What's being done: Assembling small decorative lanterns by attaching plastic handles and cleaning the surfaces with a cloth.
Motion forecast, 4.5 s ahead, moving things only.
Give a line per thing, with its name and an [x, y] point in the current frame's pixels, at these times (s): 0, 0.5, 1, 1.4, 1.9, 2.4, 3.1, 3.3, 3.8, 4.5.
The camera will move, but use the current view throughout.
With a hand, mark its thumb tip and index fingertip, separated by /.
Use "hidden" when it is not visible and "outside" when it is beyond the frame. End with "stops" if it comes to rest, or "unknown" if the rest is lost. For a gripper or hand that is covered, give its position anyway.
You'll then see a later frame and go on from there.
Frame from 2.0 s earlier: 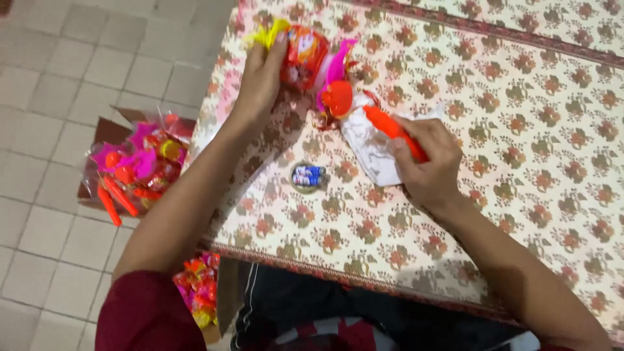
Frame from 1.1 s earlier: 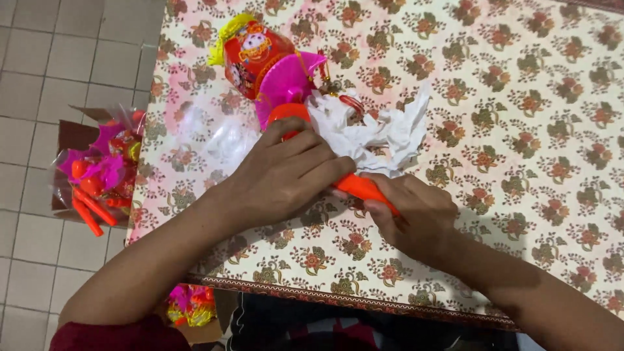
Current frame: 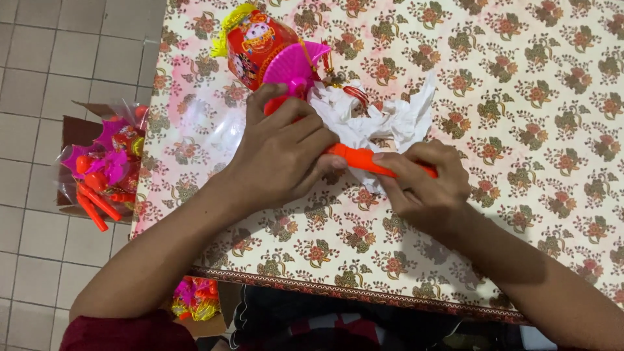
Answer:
orange handle tube: [384, 164] [382, 168] [380, 177] [380, 170] [392, 160] [376, 174] [287, 151] [292, 146] [318, 154] [331, 159]
orange handle cap: [339, 152] [341, 152] [343, 160] [342, 161] [329, 138] [333, 169] [333, 169] [333, 169] hidden hidden
blue and white battery: hidden hidden hidden hidden hidden hidden hidden hidden [327, 184] [387, 167]
left hand: [344, 154]/[327, 146] [347, 156]/[340, 144] [357, 166]/[342, 151] [361, 170]/[349, 150] [346, 150]/[335, 125] [374, 199]/[375, 134] [304, 161]/[305, 130] [318, 158]/[306, 127] [345, 171]/[331, 141] [355, 176]/[342, 146]
right hand: [382, 162]/[383, 159] [372, 164]/[379, 152] [371, 176]/[374, 159] [371, 183]/[375, 148] [385, 164]/[397, 153] [381, 179]/[381, 166] [316, 229]/[295, 199] [312, 226]/[293, 183] [338, 181]/[334, 171] [398, 172]/[406, 168]

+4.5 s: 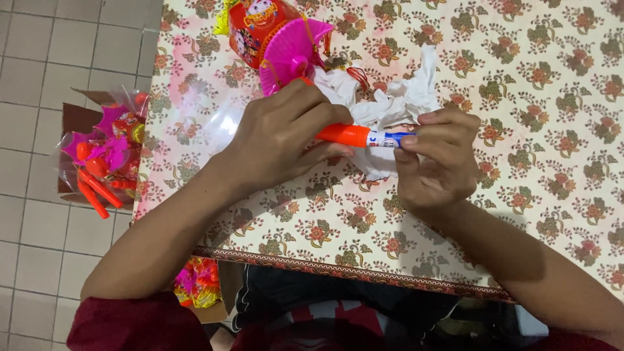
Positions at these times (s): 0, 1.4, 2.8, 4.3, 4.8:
orange handle tube: [333, 133] [321, 146] [338, 138] [324, 148] [325, 135]
orange handle cap: hidden hidden hidden [350, 150] [357, 138]
left hand: [358, 150]/[345, 119] [342, 141]/[335, 131] [351, 145]/[355, 126] [335, 153]/[324, 163] [335, 152]/[335, 121]
right hand: [400, 147]/[408, 143] [301, 179]/[301, 177] [369, 147]/[370, 147] [341, 157]/[348, 144] [342, 147]/[360, 135]

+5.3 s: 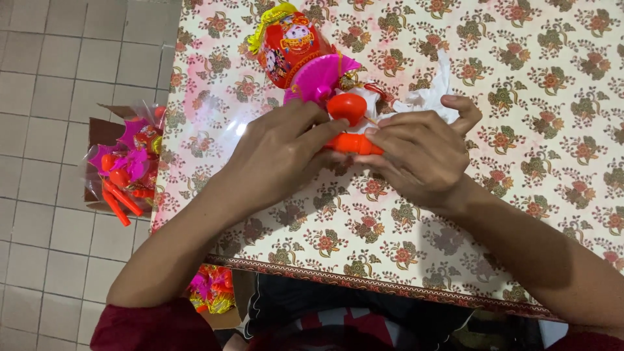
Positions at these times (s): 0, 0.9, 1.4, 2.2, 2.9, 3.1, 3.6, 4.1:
red lantern with pink roof: [302, 57] [302, 57] [302, 57] [302, 57] [302, 57] [302, 57] [337, 84] [356, 160]
orange handle tube: [335, 143] [340, 137] [338, 138] [343, 137] [346, 140] [344, 142] [337, 113] [258, 74]
orange handle cap: [369, 144] [380, 142] [383, 141] [384, 140] [383, 140] [379, 143] [394, 109] [230, 16]
white wiping cloth: [366, 127] [366, 127] [366, 127] [366, 127] [366, 127] [366, 127] [366, 127] [402, 219]
left hand: [338, 151]/[343, 124] [348, 148]/[336, 113] [346, 143]/[337, 126] [344, 148]/[343, 119] [340, 140]/[352, 103] [330, 135]/[347, 124] [326, 126]/[339, 100] [257, 93]/[272, 46]
right hand: [358, 157]/[374, 140] [375, 151]/[386, 137] [380, 152]/[390, 133] [380, 152]/[389, 133] [378, 145]/[388, 136] [374, 151]/[386, 143] [422, 140]/[437, 93] [391, 208]/[376, 89]

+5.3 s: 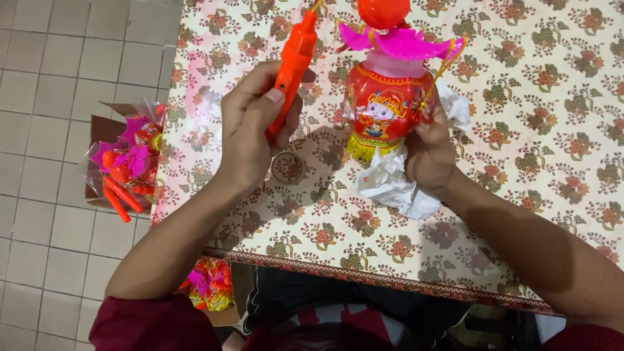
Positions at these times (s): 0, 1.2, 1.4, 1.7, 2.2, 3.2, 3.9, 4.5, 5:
red lantern with pink roof: [388, 90] [418, 51] [417, 47] [417, 36] stops
orange handle tube: [287, 86] [295, 92] [303, 101] [334, 125] [331, 141] [341, 140] [340, 141] [336, 143] [329, 146]
orange handle cap: [304, 35] [324, 73] [333, 90] [360, 128] [372, 144] [376, 142] [371, 141] [368, 143] [358, 147]
left hand: [276, 91]/[303, 78] [311, 98]/[295, 80] [314, 105]/[306, 92] [346, 140]/[338, 118] [354, 131]/[352, 130] [356, 146]/[345, 125] [356, 157]/[335, 128] [354, 145]/[338, 131] [350, 157]/[331, 136]
right hand: [413, 123]/[419, 82] [399, 83]/[459, 26] [394, 90]/[476, 14] [351, 143]/[363, 102] [364, 162]/[369, 127] [367, 156]/[369, 125] [361, 154]/[365, 125] [358, 155]/[360, 125] [350, 152]/[353, 132]

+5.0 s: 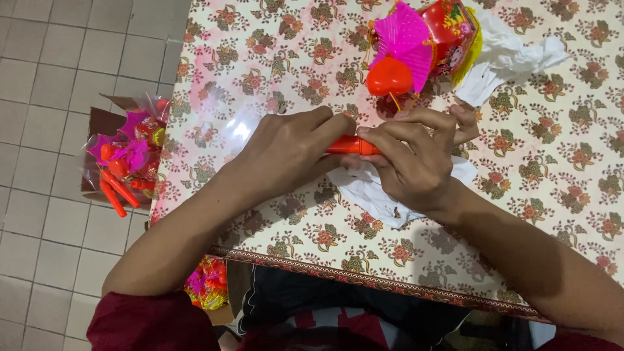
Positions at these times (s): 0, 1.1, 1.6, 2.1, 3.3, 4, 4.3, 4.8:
orange handle tube: [337, 145] [326, 159] [327, 136] [278, 68] [291, 110] [218, 63] [236, 71] [306, 108]
orange handle cap: [369, 146] [367, 154] [367, 136] [345, 125] stops
blue and white battery: hidden hidden hidden hidden hidden [315, 164] [291, 163] [298, 166]
blue and white battery: hidden [358, 153] [354, 135] [332, 166] hidden [292, 172] stops
left hand: [358, 157]/[340, 134] [339, 139]/[335, 169] [348, 142]/[352, 136] [286, 70]/[298, 75] [342, 114]/[339, 133] [205, 77]/[235, 51] [238, 75]/[251, 52] [313, 109]/[320, 90]
right hand: [359, 151]/[363, 131] [358, 153]/[361, 145] [360, 147]/[367, 122] [363, 165]/[345, 166] [359, 140]/[337, 127] [313, 170]/[308, 158] [315, 178]/[291, 164] [370, 127]/[330, 115]

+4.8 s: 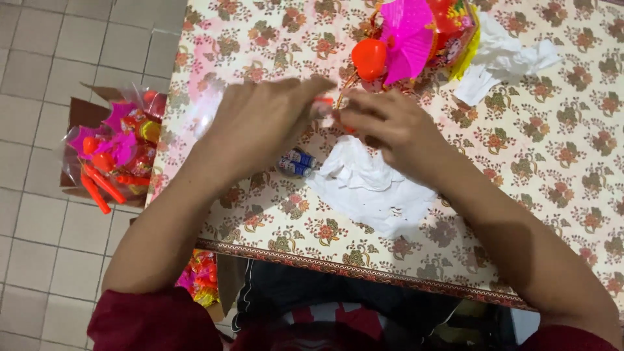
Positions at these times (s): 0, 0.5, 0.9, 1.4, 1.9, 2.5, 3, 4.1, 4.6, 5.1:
red lantern with pink roof: [427, 32] [427, 32] [427, 32] [427, 32] [427, 32] [427, 32] [427, 32] [427, 32] [427, 32] [395, 62]
orange handle tube: [314, 103] [331, 121] [335, 128] [335, 138] [336, 128] [350, 125] [348, 129] [341, 133] [361, 101] [338, 115]
orange handle cap: [344, 122] [368, 133] [373, 128] [370, 137] [377, 132] [381, 129] [381, 134] [380, 139] [395, 97] [365, 116]
left hand: [321, 104]/[327, 86] [336, 132]/[344, 118] [353, 140]/[359, 122] [351, 152]/[360, 130] [342, 139]/[340, 108] [353, 128]/[348, 112] [341, 128]/[327, 127] [357, 119]/[357, 126] [350, 105]/[359, 80] [350, 138]/[341, 113]
right hand: [373, 124]/[335, 111] [361, 143]/[365, 115] [364, 142]/[377, 117] [359, 147]/[373, 126] [363, 143]/[381, 128] [373, 138]/[390, 126] [371, 144]/[388, 131] [378, 154]/[391, 131] [477, 77]/[485, 52] [397, 81]/[432, 37]

